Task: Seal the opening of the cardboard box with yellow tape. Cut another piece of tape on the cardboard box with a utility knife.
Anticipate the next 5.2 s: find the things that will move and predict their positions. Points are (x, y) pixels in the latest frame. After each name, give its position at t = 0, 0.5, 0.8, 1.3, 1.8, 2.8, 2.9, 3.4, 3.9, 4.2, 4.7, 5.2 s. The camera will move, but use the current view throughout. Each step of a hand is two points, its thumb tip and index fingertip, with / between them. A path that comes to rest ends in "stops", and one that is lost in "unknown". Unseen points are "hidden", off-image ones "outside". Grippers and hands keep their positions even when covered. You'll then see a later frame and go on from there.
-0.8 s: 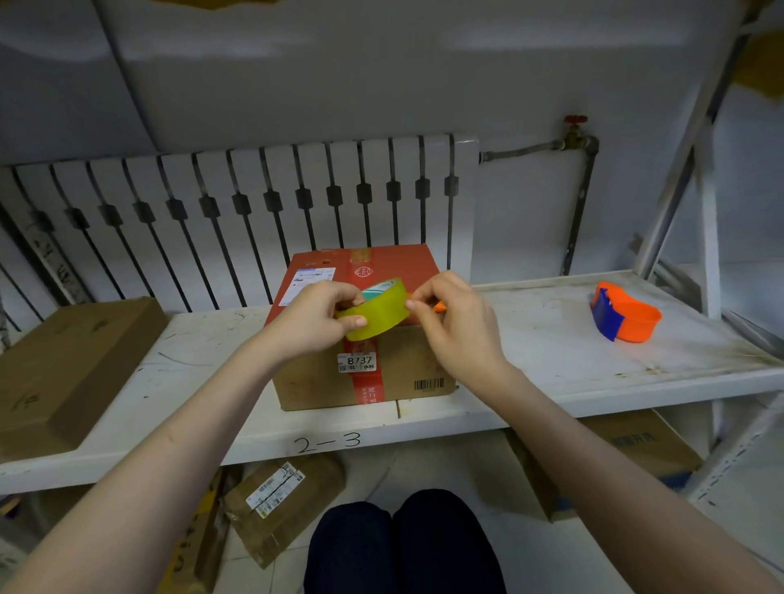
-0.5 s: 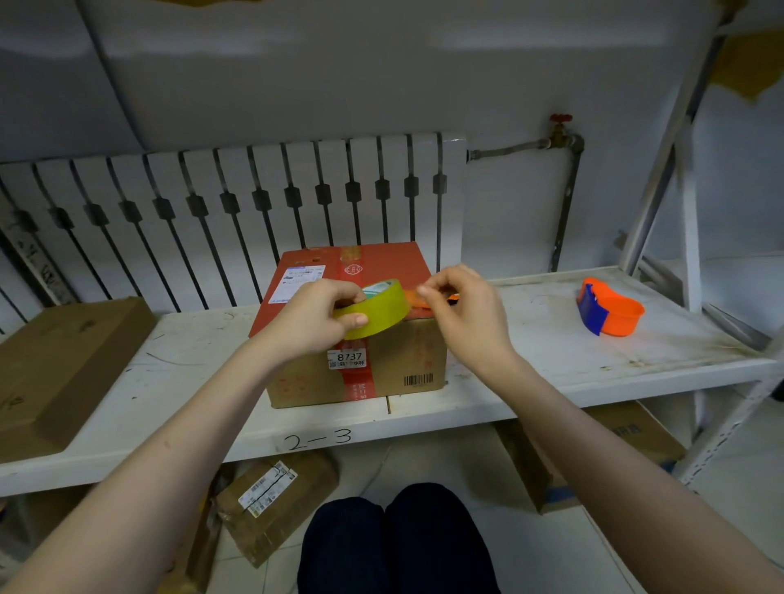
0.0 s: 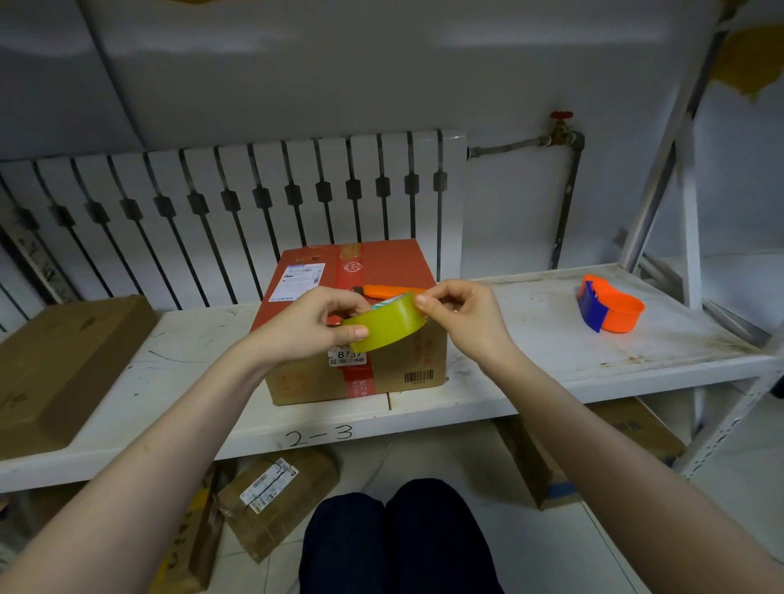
yellow tape roll: (386, 322) (408, 322) (427, 306) (532, 284) (532, 321) stops
orange utility knife: (392, 291) (392, 291) (392, 291) (392, 291) (421, 290) (404, 282) (394, 290) (381, 313) (372, 319) (370, 316) (393, 286) (489, 328)
left hand: (373, 330)/(379, 328) (391, 331)/(394, 327) (407, 322)/(413, 315) (470, 286)/(460, 253) (399, 292)/(404, 285) (381, 266)/(404, 272) (374, 266)/(399, 264) (370, 283)/(395, 285) (361, 285)/(387, 287) (358, 281)/(384, 282) (384, 263)/(396, 270) (418, 315)/(408, 289)
right hand: (415, 296)/(414, 301) (438, 280)/(431, 276) (476, 286)/(462, 288) (532, 292)/(524, 291) (521, 331)/(525, 334) (430, 296)/(408, 309) (417, 304)/(395, 320) (385, 308)/(376, 341) (372, 329)/(360, 343) (371, 328)/(360, 337) (398, 329)/(403, 306) (491, 337)/(500, 351)

